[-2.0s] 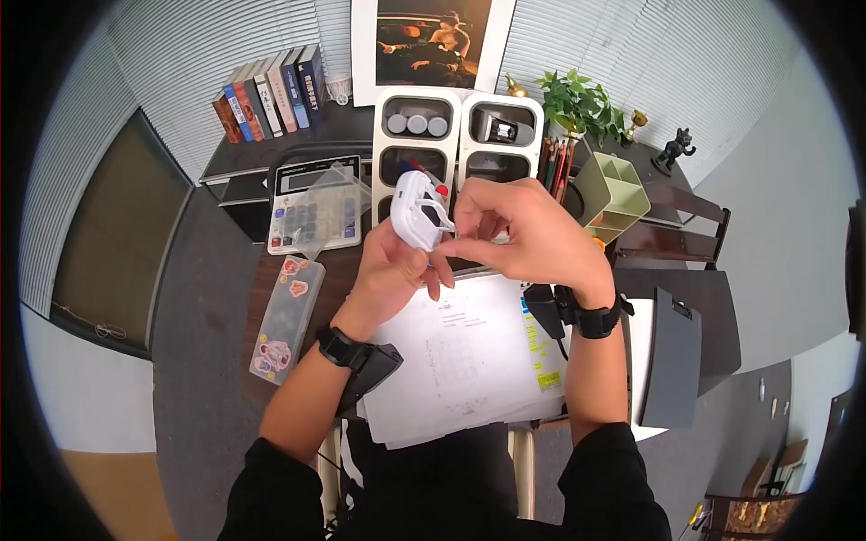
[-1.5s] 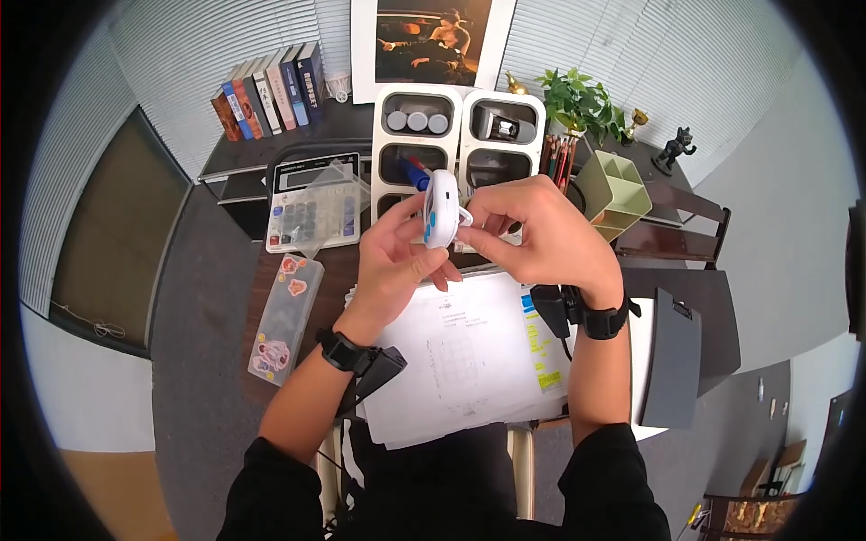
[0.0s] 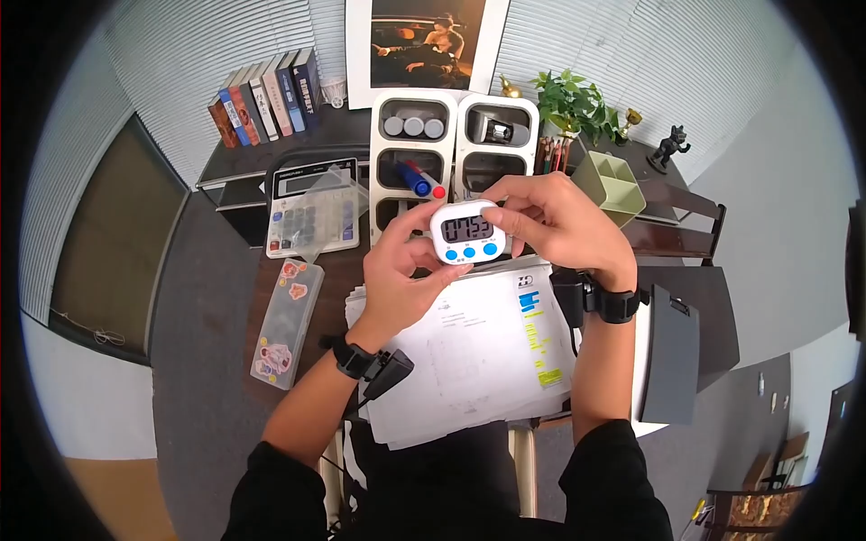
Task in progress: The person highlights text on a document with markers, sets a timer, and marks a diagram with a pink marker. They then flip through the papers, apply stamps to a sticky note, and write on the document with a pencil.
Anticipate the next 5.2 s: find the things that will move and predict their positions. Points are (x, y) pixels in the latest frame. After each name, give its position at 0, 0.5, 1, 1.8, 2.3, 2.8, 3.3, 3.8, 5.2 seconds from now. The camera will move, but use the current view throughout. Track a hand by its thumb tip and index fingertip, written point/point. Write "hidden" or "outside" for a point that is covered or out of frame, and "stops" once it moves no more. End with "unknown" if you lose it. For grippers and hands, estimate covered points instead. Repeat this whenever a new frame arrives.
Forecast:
white digital timer with blue buttons: (468, 231) (619, 187) (579, 265) (573, 264) (588, 262) (481, 266) (478, 259) (482, 264) (485, 265)
left hand: (459, 269)/(437, 202) (451, 254)/(430, 194) (445, 249)/(429, 194) (459, 259)/(445, 204) (476, 293)/(483, 245) (488, 303)/(478, 229) (454, 251)/(488, 253) (459, 258)/(490, 258) (482, 285)/(485, 242)
right hand: (489, 217)/(489, 215) (646, 197)/(635, 186) (596, 262)/(593, 261) (594, 261)/(587, 270) (608, 258)/(598, 268) (502, 255)/(509, 265) (492, 282)/(498, 237) (493, 283)/(491, 257) (510, 256)/(498, 244)

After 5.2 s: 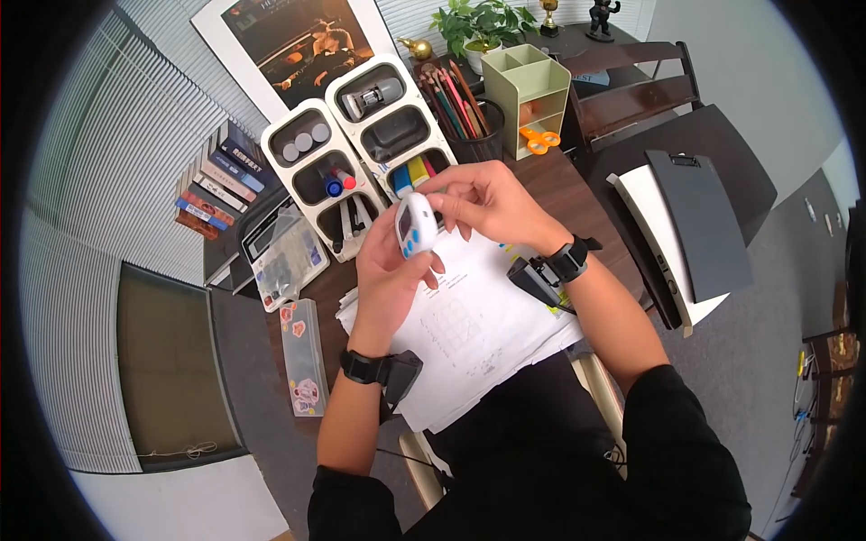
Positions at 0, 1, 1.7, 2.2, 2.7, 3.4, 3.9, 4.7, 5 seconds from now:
white digital timer with blue buttons: (415, 226) (410, 226) (422, 221) (417, 217) (414, 216) (411, 214) (415, 214) (396, 217) (400, 216)
left hand: (415, 248)/(411, 203) (437, 250)/(388, 197) (436, 250)/(387, 193) (427, 246)/(380, 195) (425, 244)/(377, 195) (417, 241)/(376, 195) (410, 242)/(386, 199) (418, 252)/(365, 201) (412, 250)/(363, 203)
right hand: (432, 205)/(419, 200) (448, 208)/(424, 207) (437, 196)/(428, 203) (436, 194)/(425, 199) (438, 190)/(427, 191) (437, 188)/(423, 187) (437, 188)/(427, 187) (437, 218)/(415, 177) (437, 211)/(413, 176)

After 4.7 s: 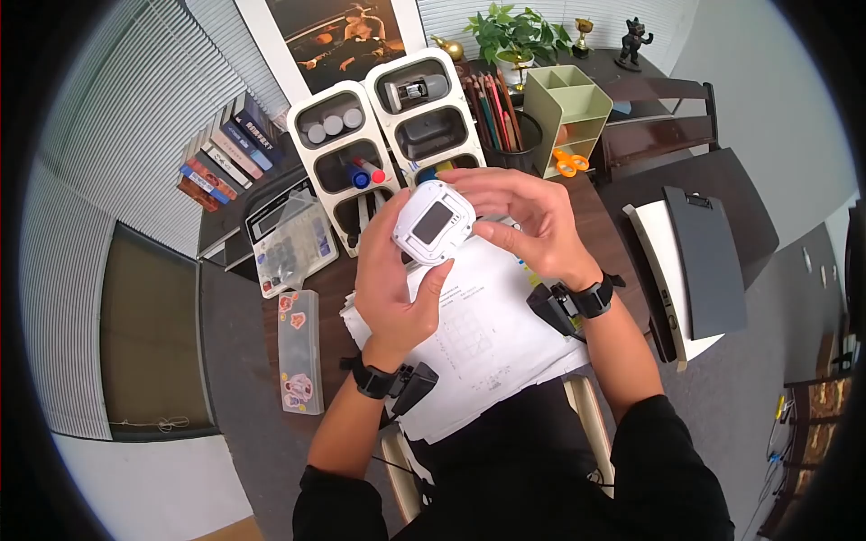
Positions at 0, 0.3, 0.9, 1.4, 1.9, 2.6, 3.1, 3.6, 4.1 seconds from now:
left hand: (448, 261)/(402, 199) (440, 257)/(400, 201) (443, 258)/(405, 203) (446, 257)/(409, 205) (447, 259)/(409, 204) (451, 261)/(413, 202) (450, 260)/(410, 203) (456, 266)/(403, 202) (447, 268)/(378, 193)
right hand: (478, 230)/(462, 183) (475, 221)/(455, 181) (474, 228)/(452, 181) (468, 240)/(444, 176) (466, 240)/(447, 178) (474, 245)/(448, 178) (467, 244)/(448, 179) (464, 244)/(447, 177) (463, 249)/(446, 195)

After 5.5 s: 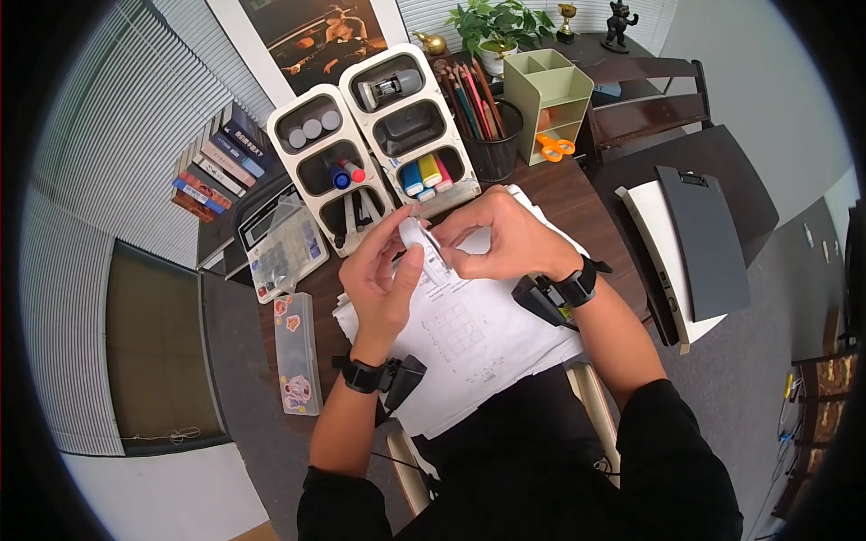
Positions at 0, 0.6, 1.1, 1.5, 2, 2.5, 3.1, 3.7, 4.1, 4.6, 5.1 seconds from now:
white digital timer with blue buttons: (424, 250) (406, 244) (418, 239) (412, 230) (404, 225) (416, 214) (426, 213) (423, 222) (426, 211) (435, 226) (432, 218)
left hand: (417, 250)/(404, 207) (364, 243)/(393, 194) (392, 253)/(392, 194) (377, 248)/(381, 198) (371, 243)/(374, 208) (373, 231)/(384, 211) (397, 231)/(410, 224) (370, 228)/(412, 215) (402, 236)/(405, 209) (402, 235)/(405, 230) (406, 240)/(400, 233)
right hand: (452, 253)/(451, 248) (449, 214)/(435, 201) (438, 215)/(441, 219) (442, 221)/(437, 218) (434, 259)/(418, 213) (442, 217)/(432, 193) (447, 200)/(441, 196) (448, 218)/(434, 193) (452, 197)/(418, 167) (439, 241)/(410, 179) (432, 241)/(412, 176)

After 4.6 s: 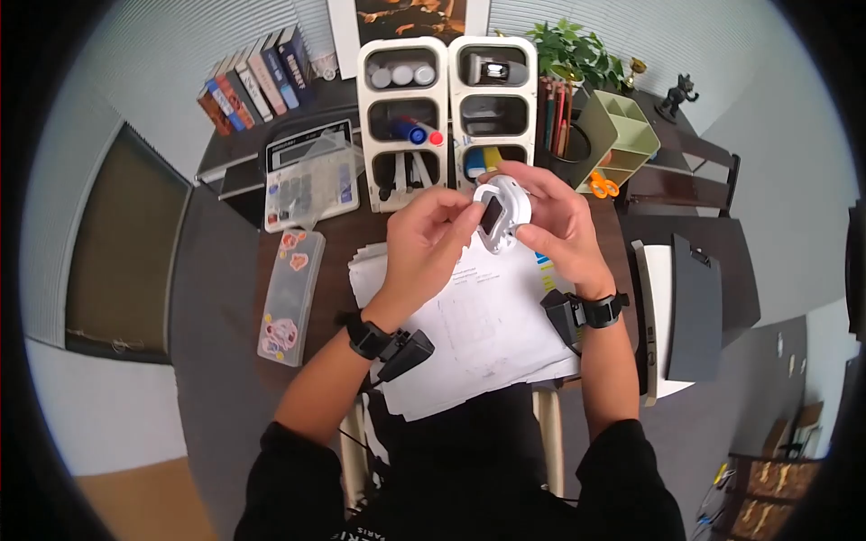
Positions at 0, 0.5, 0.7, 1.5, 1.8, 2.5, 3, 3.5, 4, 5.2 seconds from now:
white digital timer with blue buttons: (502, 214) (504, 205) (507, 198) (509, 199) (495, 217) (649, 138) (638, 146) stops
left hand: (473, 210)/(474, 207) (474, 216)/(471, 207) (476, 221)/(478, 197) (489, 225)/(488, 190) (472, 211)/(477, 205) (435, 188)/(468, 186) (456, 204)/(479, 205) (352, 164)/(373, 156) (392, 167)/(396, 155) (509, 190)/(515, 167)
right hand: (517, 228)/(503, 162) (504, 226)/(501, 160) (506, 218)/(510, 153) (525, 200)/(524, 176) (520, 209)/(513, 192) (665, 149)/(669, 133) (674, 168)/(672, 148) (562, 164)/(547, 154) (614, 177)/(605, 179) (605, 177)/(601, 178)

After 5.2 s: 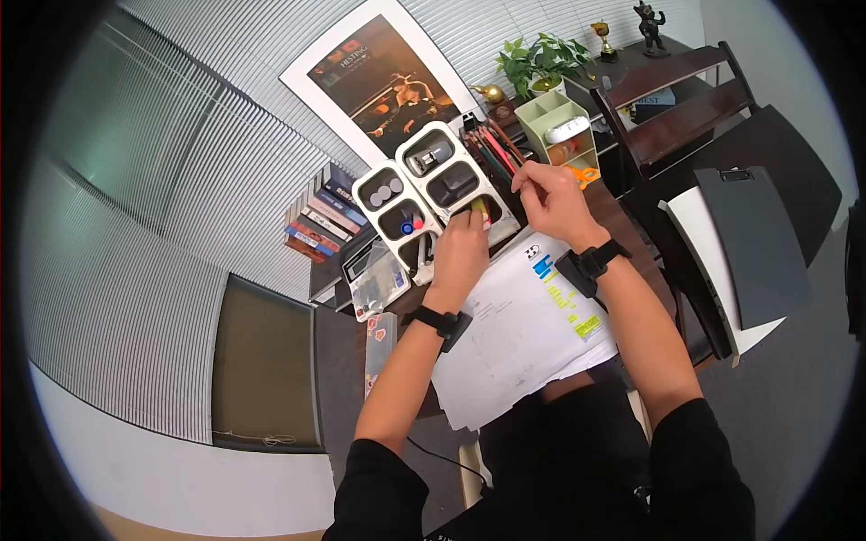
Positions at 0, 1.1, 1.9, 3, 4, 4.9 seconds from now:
pink highlighter: (487, 214) (481, 215) (489, 217) (486, 242) (473, 258) (527, 303)
left hand: (486, 232)/(480, 213) (480, 227)/(468, 211) (491, 224)/(475, 207) (479, 269)/(477, 256) (451, 287)/(458, 300) (440, 275)/(458, 293)
right hand: (527, 185)/(523, 188) (526, 184)/(523, 188) (496, 229)/(486, 210) (472, 248)/(470, 243) (451, 258)/(458, 265) (511, 292)/(509, 297)

